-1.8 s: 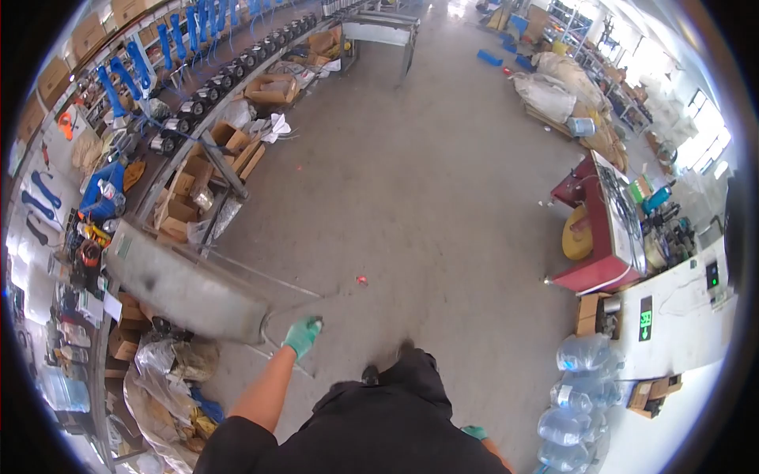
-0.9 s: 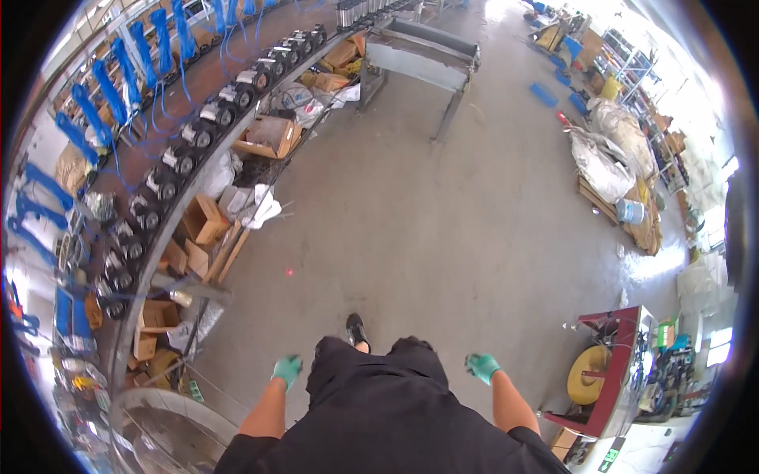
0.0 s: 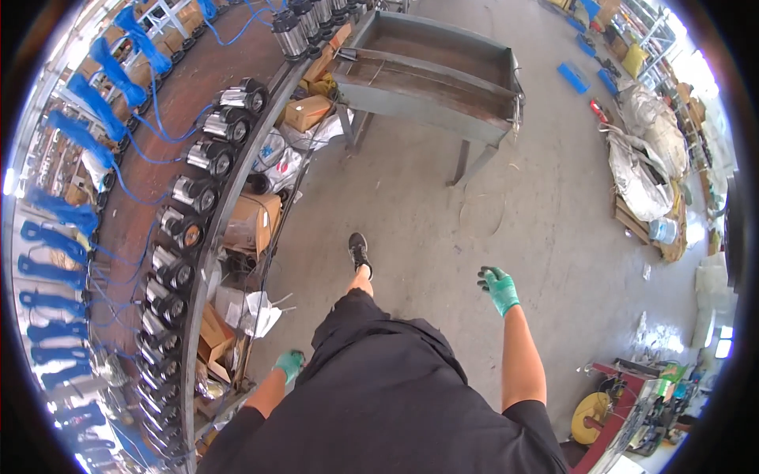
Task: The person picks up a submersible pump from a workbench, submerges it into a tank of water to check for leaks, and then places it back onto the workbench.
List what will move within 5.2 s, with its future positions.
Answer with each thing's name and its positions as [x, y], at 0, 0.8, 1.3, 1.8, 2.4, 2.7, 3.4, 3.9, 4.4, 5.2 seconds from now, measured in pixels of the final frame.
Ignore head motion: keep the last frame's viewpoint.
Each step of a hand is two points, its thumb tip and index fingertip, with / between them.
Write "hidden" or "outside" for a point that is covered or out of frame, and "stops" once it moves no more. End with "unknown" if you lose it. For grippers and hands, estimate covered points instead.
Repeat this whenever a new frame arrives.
black and steel submersible pump: [291, 37] [291, 37] [291, 37] [291, 37] [291, 37] [291, 37] [296, 35] [366, 55] [404, 83] [429, 108]
coiled blue power cable: [206, 7] [206, 7] [206, 7] [206, 7] [206, 7] [206, 7] [206, 7] [206, 7] [206, 7] outside
left hand: [304, 356]/[304, 354] [292, 128]/[292, 124] [294, 114]/[293, 111] [294, 123]/[292, 118] [302, 126]/[301, 120] [304, 112]/[305, 109] [281, 15]/[293, 23] [330, 4]/[335, 17] [360, 52]/[368, 57] outside
right hand: [487, 274]/[481, 270] [472, 207]/[466, 208] [457, 171]/[455, 176] [457, 139]/[454, 145] [468, 183]/[467, 189] [460, 167]/[458, 172] [466, 210]/[461, 213] [405, 82]/[406, 79] [451, 91]/[447, 88] [464, 103]/[456, 98]

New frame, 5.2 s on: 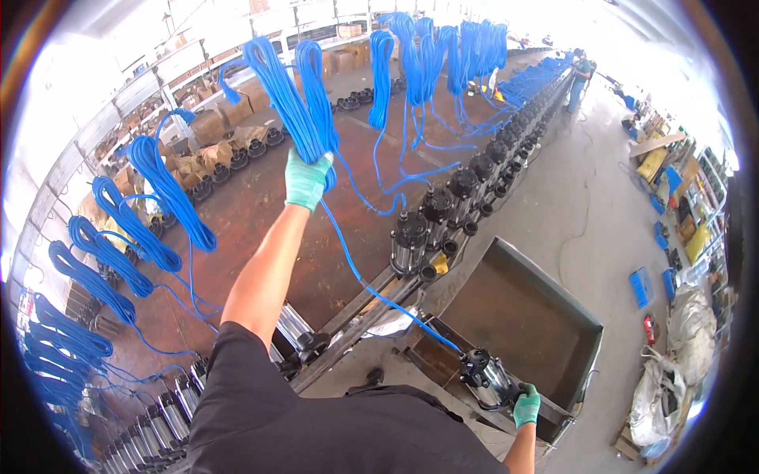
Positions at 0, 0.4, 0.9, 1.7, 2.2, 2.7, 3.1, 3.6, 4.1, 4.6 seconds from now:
black and steel submersible pump: [489, 379] [492, 384] [481, 379] [475, 378] [461, 370] [456, 365] [460, 367] stops
coiled blue power cable: [286, 102] [274, 169] [342, 268] stops
metal test fitting rod: hidden hidden [564, 421] [564, 421] [555, 432] [556, 431] [523, 413] [523, 410] [525, 409] [517, 407]
left hand: [330, 152]/[316, 148] [331, 229]/[315, 213] [444, 353]/[438, 348] [443, 364]/[443, 350] [443, 372]/[439, 350] [439, 368]/[433, 344] [448, 367]/[438, 343] stops
right hand: [522, 395]/[518, 386] [524, 400]/[520, 389] [525, 393]/[521, 383] [516, 390]/[528, 384] [538, 443]/[541, 450] [539, 435]/[539, 437] [509, 416]/[510, 411] [505, 408]/[505, 404] [522, 399]/[510, 404] [512, 400]/[505, 402]

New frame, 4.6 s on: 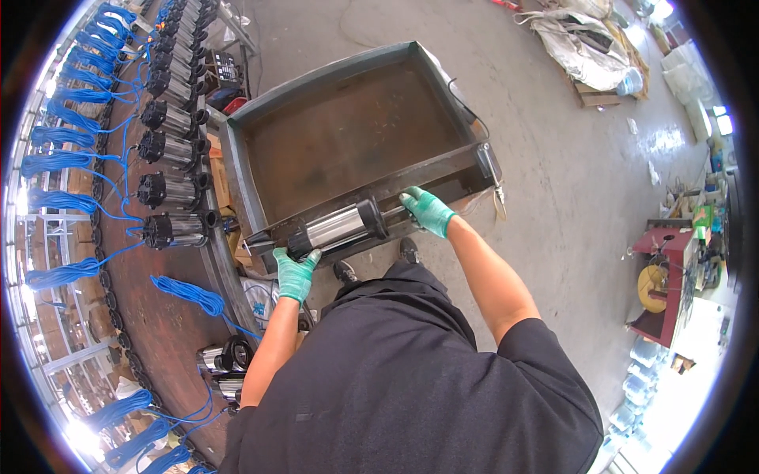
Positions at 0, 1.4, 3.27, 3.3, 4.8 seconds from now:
air hose with metal nozzle: [500, 198] [500, 198] [500, 198] [500, 198] [441, 237]
right hand: [402, 198]/[402, 203] [411, 213]/[406, 201] [399, 204]/[405, 205] [397, 202]/[403, 205] [423, 191]/[418, 199]

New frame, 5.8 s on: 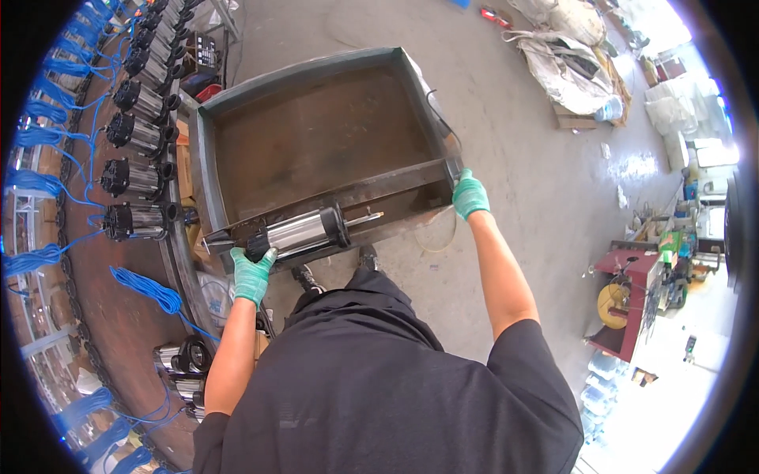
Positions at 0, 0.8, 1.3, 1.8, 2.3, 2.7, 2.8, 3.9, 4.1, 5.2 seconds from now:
metal test fitting rod: [219, 243] [219, 243] [225, 243] [237, 258] [245, 255] stops
air hose with metal nozzle: [460, 190] [463, 213] stops
left hand: [273, 250]/[251, 246] [211, 242]/[214, 241] [216, 234]/[219, 236] [227, 253]/[233, 255] [242, 258]/[245, 258] [244, 263]/[244, 243] [247, 262]/[242, 239] [248, 261]/[238, 257] [251, 259]/[242, 262] [239, 259]/[233, 247]
right hand: [457, 182]/[462, 175] [343, 182]/[349, 166] [336, 191]/[338, 186] stops

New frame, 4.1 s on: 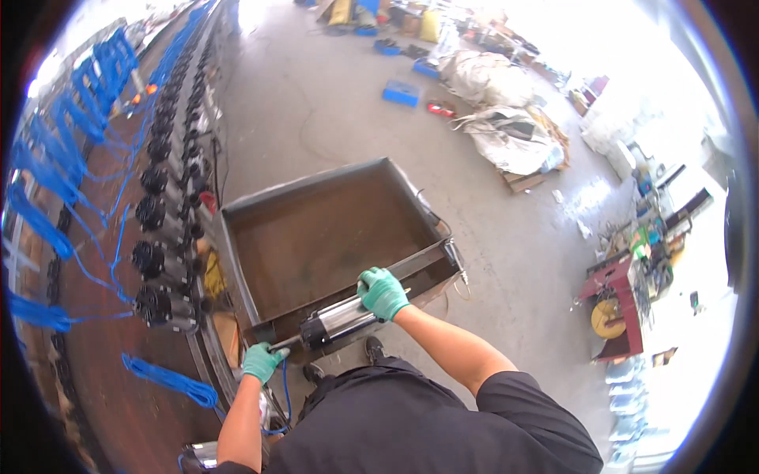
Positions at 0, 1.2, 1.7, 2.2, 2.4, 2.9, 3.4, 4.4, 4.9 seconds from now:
air hose with metal nozzle: [464, 278] [464, 278] [464, 278] [464, 278] [464, 278] [464, 278] [464, 278] [345, 344] [274, 370]
left hand: [287, 350]/[275, 354] [275, 350]/[269, 339] [280, 348]/[267, 348] [276, 345]/[268, 338] [280, 353]/[272, 355] [276, 337]/[278, 352] [267, 339]/[271, 344] [337, 321]/[318, 300] [237, 346]/[253, 354]
right hand: [362, 282]/[363, 281] [355, 283]/[357, 282] [356, 282]/[358, 281] [358, 283]/[359, 281] [358, 283]/[358, 282] [358, 283]/[359, 282] [355, 286]/[358, 282] [341, 348]/[339, 336] [358, 294]/[357, 288]

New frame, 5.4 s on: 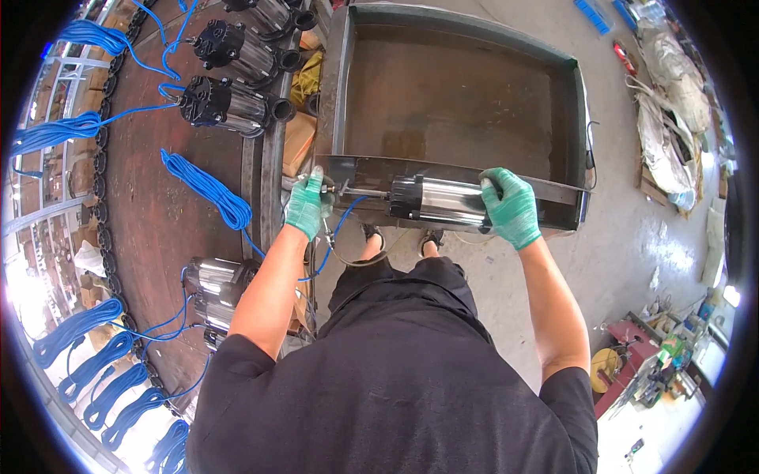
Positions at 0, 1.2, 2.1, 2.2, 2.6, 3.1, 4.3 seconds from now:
black and steel submersible pump: [448, 201] [440, 201] [440, 201] [440, 201] [440, 201] [466, 198] [452, 114]
coiled blue power cable: [209, 190] [209, 190] [209, 190] [209, 190] [209, 190] [206, 184] [221, 157]
air hose with metal nozzle: [326, 213] [355, 228] [584, 231] [578, 225] [592, 211] [592, 211] hidden
left hand: [319, 167]/[326, 182] [329, 175]/[339, 185] [338, 217]/[339, 215] [325, 229]/[321, 223] [336, 239]/[324, 231] [283, 221]/[271, 222] [376, 123]/[367, 135]
right hand: [487, 181]/[486, 177] [468, 220]/[471, 197] [573, 251]/[576, 244] [566, 238]/[570, 232] [559, 215]/[567, 204] [515, 185]/[512, 180] [490, 116]/[494, 99]

